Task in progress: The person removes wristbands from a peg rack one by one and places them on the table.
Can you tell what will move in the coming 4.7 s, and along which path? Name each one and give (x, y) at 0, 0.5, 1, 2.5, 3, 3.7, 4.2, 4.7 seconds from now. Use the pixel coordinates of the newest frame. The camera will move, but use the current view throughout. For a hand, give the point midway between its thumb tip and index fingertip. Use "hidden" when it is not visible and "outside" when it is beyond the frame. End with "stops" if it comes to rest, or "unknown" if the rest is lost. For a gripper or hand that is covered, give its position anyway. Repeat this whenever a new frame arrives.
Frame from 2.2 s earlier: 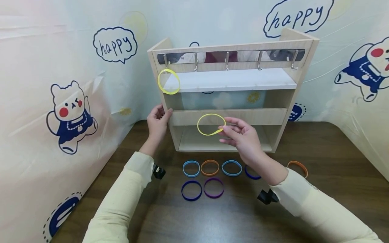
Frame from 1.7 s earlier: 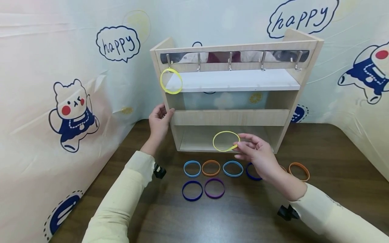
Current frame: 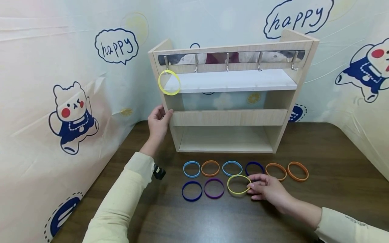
right hand: (243, 183) (242, 186) (241, 186) (232, 150) (217, 128) (193, 104) (182, 93) (174, 89)

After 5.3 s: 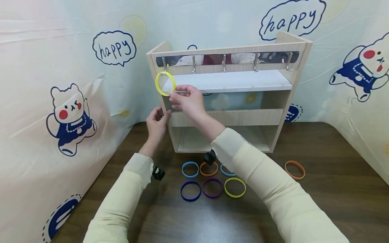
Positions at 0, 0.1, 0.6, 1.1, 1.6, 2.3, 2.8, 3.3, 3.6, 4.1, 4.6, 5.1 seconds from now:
yellow wristband: (165, 84) (165, 84) (165, 84) (164, 80) (169, 88) (201, 106) (222, 123) (239, 142) (248, 154) (258, 173) (261, 187) (261, 191)
right hand: (166, 90) (166, 90) (166, 88) (166, 85) (173, 91) (205, 107) (228, 122) (243, 142) (252, 155) (263, 175) (266, 187) (265, 190)

